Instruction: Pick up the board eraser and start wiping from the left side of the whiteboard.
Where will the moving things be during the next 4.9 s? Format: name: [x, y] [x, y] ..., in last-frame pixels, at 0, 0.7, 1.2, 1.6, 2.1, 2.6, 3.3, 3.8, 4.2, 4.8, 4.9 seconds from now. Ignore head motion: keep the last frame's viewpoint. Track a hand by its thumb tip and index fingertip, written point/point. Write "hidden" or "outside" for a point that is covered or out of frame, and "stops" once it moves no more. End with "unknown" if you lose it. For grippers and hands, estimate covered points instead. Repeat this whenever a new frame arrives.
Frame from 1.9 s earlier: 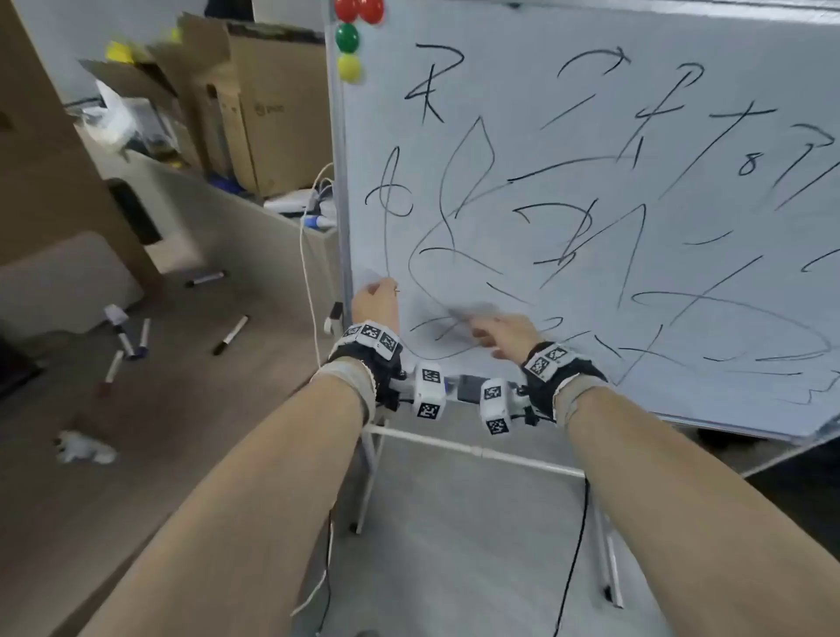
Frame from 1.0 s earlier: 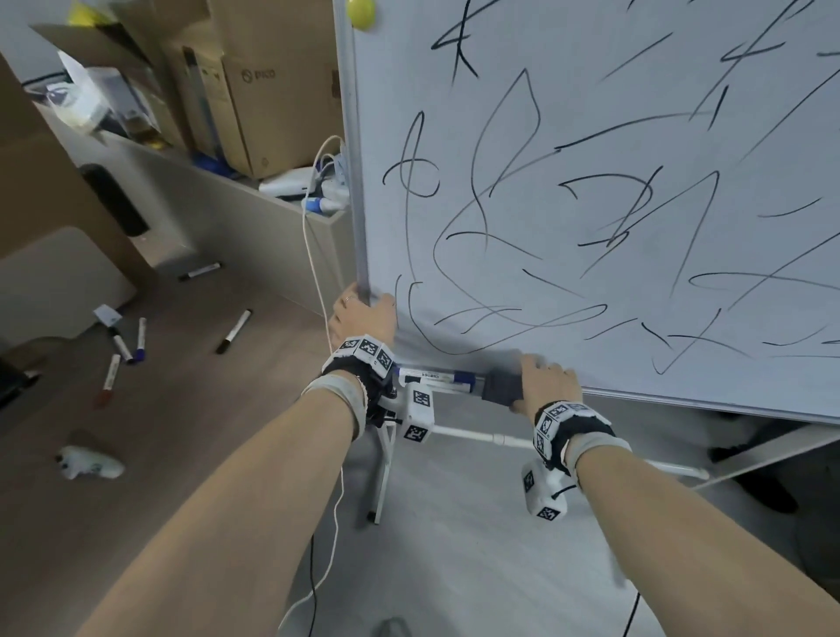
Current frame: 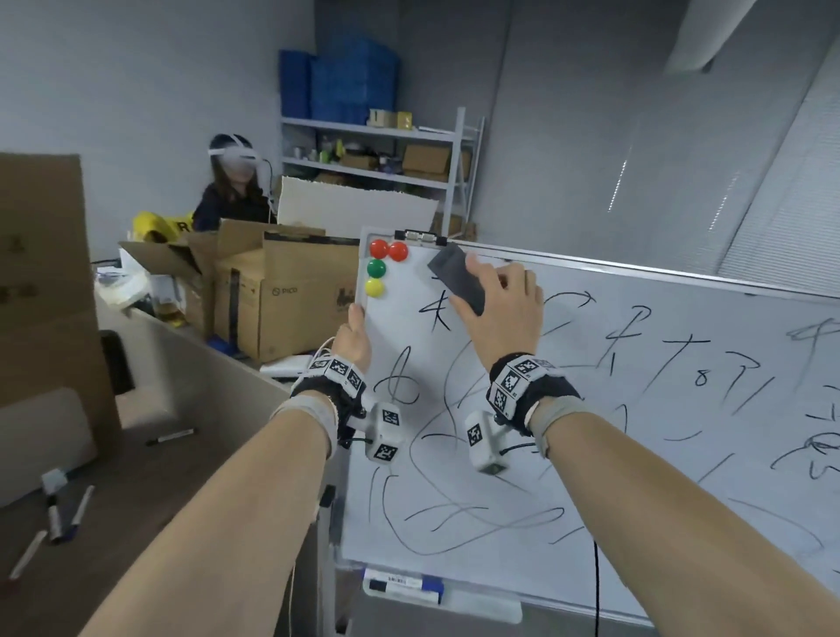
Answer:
dark gray board eraser: [459, 278] [422, 306] [420, 368] [414, 339] [381, 356] [367, 396] [363, 535] [366, 532] [423, 418] [402, 508] [403, 515]
left hand: [352, 304]/[358, 334] [360, 307]/[367, 338] [356, 311]/[364, 338] [351, 320]/[365, 351] [343, 352]/[379, 374] [324, 390]/[360, 419] [342, 434]/[345, 467] [338, 444]/[341, 484] [339, 415]/[345, 443] [347, 416]/[361, 432] [344, 421]/[361, 440]
right hand: [456, 299]/[473, 264] [423, 329]/[420, 288] [430, 396]/[429, 359] [432, 359]/[438, 323] [406, 379]/[406, 343] [391, 413]/[388, 379] [385, 562]/[372, 531] [397, 559]/[386, 525] [439, 437]/[447, 404] [413, 535]/[405, 499] [412, 544]/[405, 506]

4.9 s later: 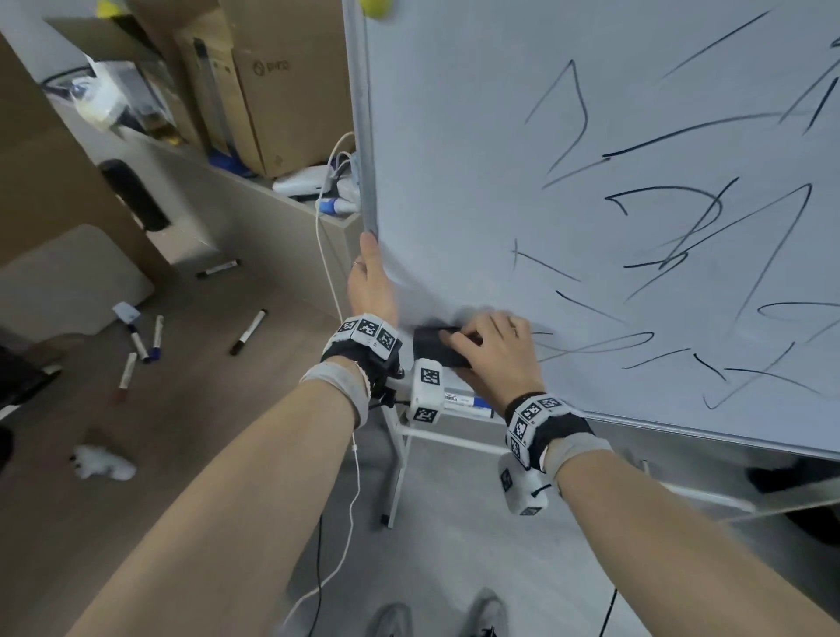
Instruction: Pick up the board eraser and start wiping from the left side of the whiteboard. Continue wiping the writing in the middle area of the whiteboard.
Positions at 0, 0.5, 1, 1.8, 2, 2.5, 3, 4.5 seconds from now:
dark gray board eraser: [445, 345] [504, 234] [463, 367] [494, 362] [497, 378] [560, 302] [605, 289] [614, 352]
left hand: [365, 239]/[391, 261] [380, 284]/[380, 279] [394, 307]/[379, 280] [394, 309]/[372, 288] [396, 305]/[375, 293] [400, 296]/[375, 291] [402, 293]/[378, 294] [492, 416]/[455, 421]
right hand: [460, 367]/[450, 332] [519, 261]/[523, 212] [478, 378]/[468, 353] [512, 380]/[505, 350] [518, 398]/[509, 368] [571, 326]/[585, 289] [613, 321]/[635, 284] [627, 383]/[643, 351]

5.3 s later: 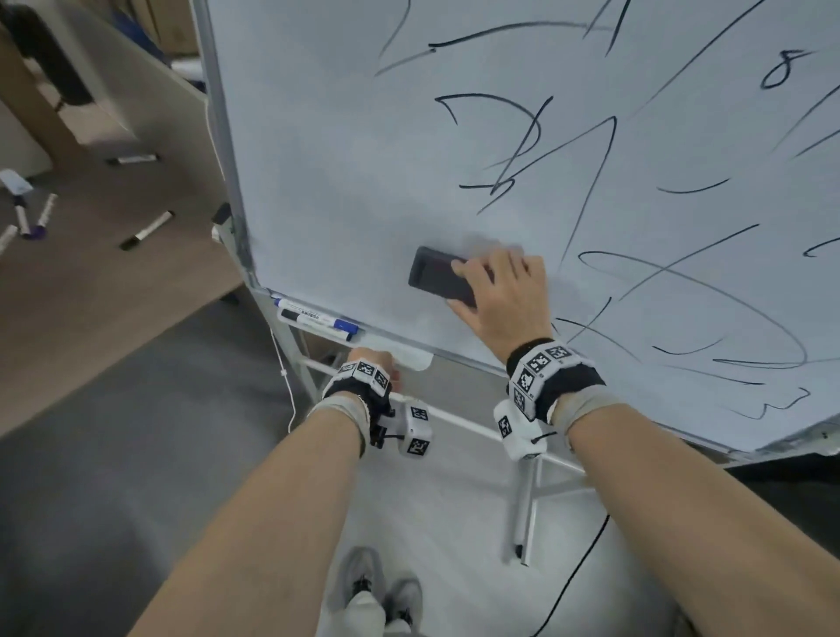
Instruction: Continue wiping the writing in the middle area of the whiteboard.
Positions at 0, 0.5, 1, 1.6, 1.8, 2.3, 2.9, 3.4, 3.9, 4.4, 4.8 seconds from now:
dark gray board eraser: [446, 276] [496, 325] [518, 333] [553, 332] [547, 344] [484, 343] [573, 323] [600, 295] [610, 325] [622, 364] [773, 302]
right hand: [455, 303]/[469, 271] [502, 354]/[519, 321] [526, 353]/[540, 322] [568, 349]/[572, 318] [560, 361]/[566, 328] [499, 352]/[492, 331] [579, 346]/[597, 315] [606, 316]/[626, 286] [613, 347]/[636, 317] [624, 386]/[644, 358] [773, 321]/[810, 295]

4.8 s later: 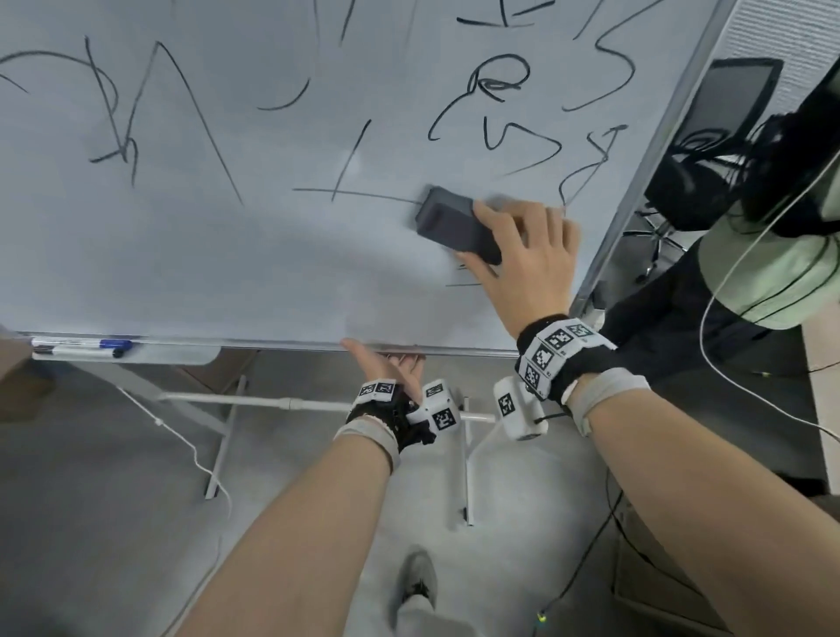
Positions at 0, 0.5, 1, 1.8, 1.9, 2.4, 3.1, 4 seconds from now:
dark gray board eraser: [459, 225] [472, 248] [490, 326] [540, 261] [570, 181] [571, 154] outside outside
left hand: [341, 333]/[390, 357] [342, 329]/[385, 347] [351, 332]/[388, 335] [416, 333]/[440, 335] [417, 332]/[440, 339] [418, 335]/[437, 350] [411, 327]/[410, 348] [374, 283]/[378, 328]
right hand: [466, 244]/[489, 209] [476, 271]/[502, 238] [501, 349]/[507, 315] [547, 284]/[562, 244] [572, 205]/[600, 164] [578, 176]/[607, 138] outside [628, 42]/outside

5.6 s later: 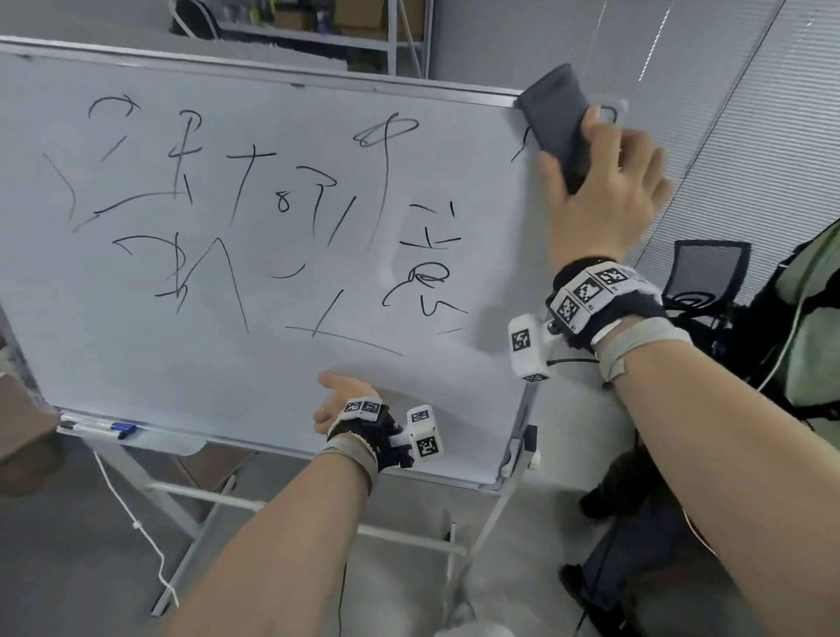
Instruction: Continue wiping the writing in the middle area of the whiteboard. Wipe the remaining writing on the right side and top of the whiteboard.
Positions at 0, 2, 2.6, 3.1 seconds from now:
dark gray board eraser: [562, 125] [468, 202] [469, 234] [391, 284]
left hand: [320, 376]/[320, 418] [327, 344]/[318, 383] [316, 337]/[314, 372] [303, 340]/[300, 378]
right hand: [551, 154]/[593, 138] [460, 225]/[486, 204] [461, 253]/[489, 241] [398, 301]/[404, 273]

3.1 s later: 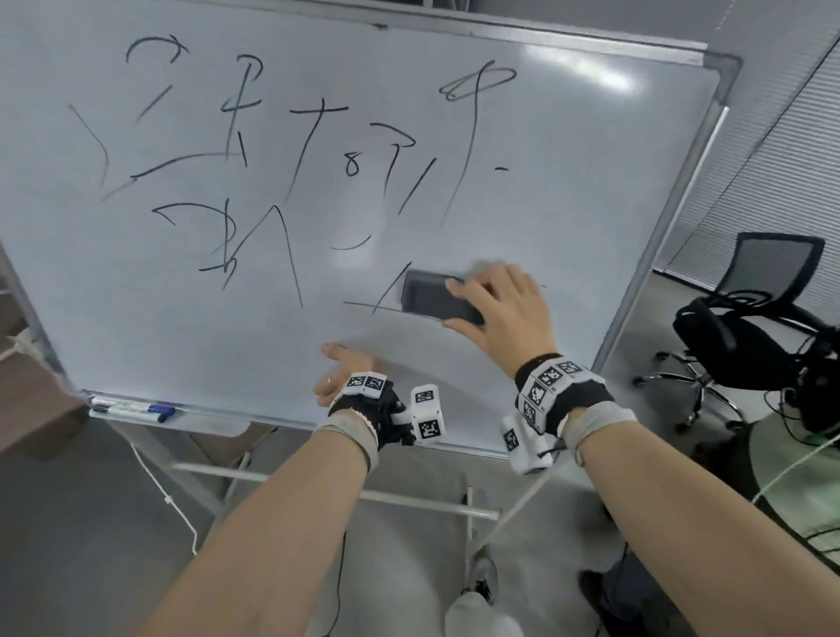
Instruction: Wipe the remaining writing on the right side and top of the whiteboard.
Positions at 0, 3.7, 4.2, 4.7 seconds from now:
dark gray board eraser: [442, 298] [497, 148] [471, 99] [410, 178]
left hand: [331, 350]/[325, 389] [318, 286]/[336, 338] [363, 268]/[325, 349] [341, 264]/[347, 348]
right hand: [450, 319]/[461, 286] [490, 172]/[527, 148] [469, 129]/[501, 94] [419, 205]/[430, 163]

